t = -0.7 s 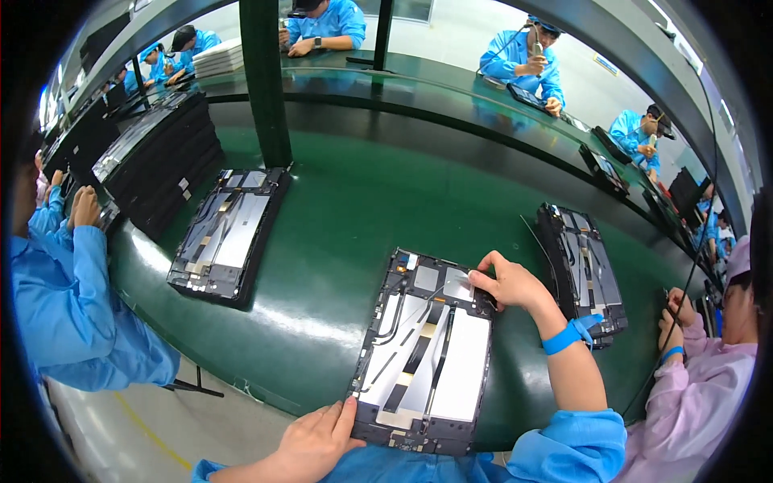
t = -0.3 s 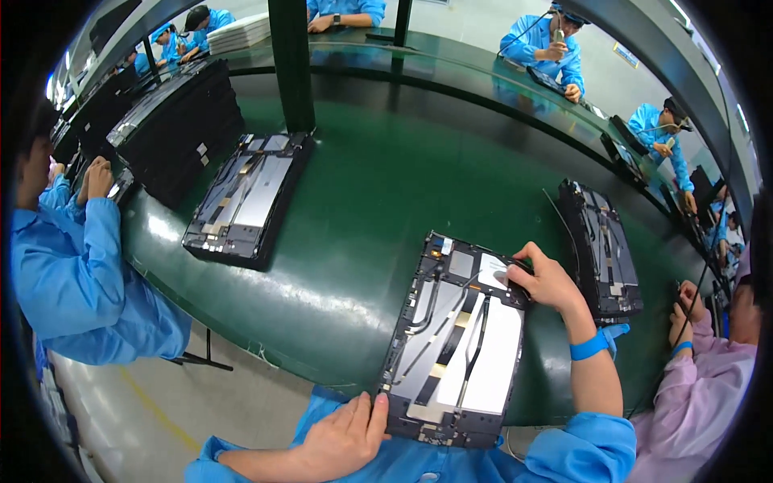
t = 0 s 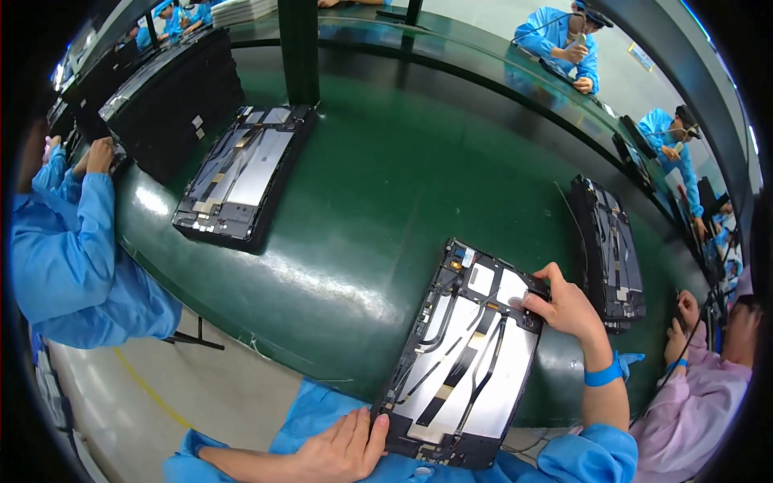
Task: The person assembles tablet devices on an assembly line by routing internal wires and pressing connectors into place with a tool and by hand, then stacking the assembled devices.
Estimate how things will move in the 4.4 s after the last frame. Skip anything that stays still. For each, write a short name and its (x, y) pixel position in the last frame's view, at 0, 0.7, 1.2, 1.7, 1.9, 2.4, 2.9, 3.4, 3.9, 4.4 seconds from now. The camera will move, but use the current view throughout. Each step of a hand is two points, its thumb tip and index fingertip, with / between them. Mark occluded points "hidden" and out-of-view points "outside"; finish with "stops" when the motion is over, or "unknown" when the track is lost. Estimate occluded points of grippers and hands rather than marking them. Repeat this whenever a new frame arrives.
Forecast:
open tablet chassis: (465, 356) (477, 367) (455, 350) (459, 345) (460, 345) (460, 344) (463, 344) (463, 344) (465, 344) (469, 345)
black pressing tool: hidden hidden (476, 275) (471, 277) (470, 275) (468, 278) (469, 291) (480, 282) (470, 305) (459, 312)
left hand: (382, 450)/(378, 417) (428, 407)/(427, 383) (427, 302)/(417, 300) (426, 307)/(418, 297) (424, 307)/(417, 298) (426, 306)/(415, 299) (425, 304)/(414, 298) (427, 303)/(416, 300) (427, 302)/(415, 295) (429, 291)/(456, 236)
right hand: (521, 297)/(539, 281) (424, 313)/(428, 308) (466, 293)/(470, 278) (462, 287)/(470, 275) (460, 283)/(466, 275) (459, 288)/(467, 277) (467, 291)/(474, 279) (465, 290)/(479, 288) (465, 311)/(474, 312) (462, 315)/(467, 315)

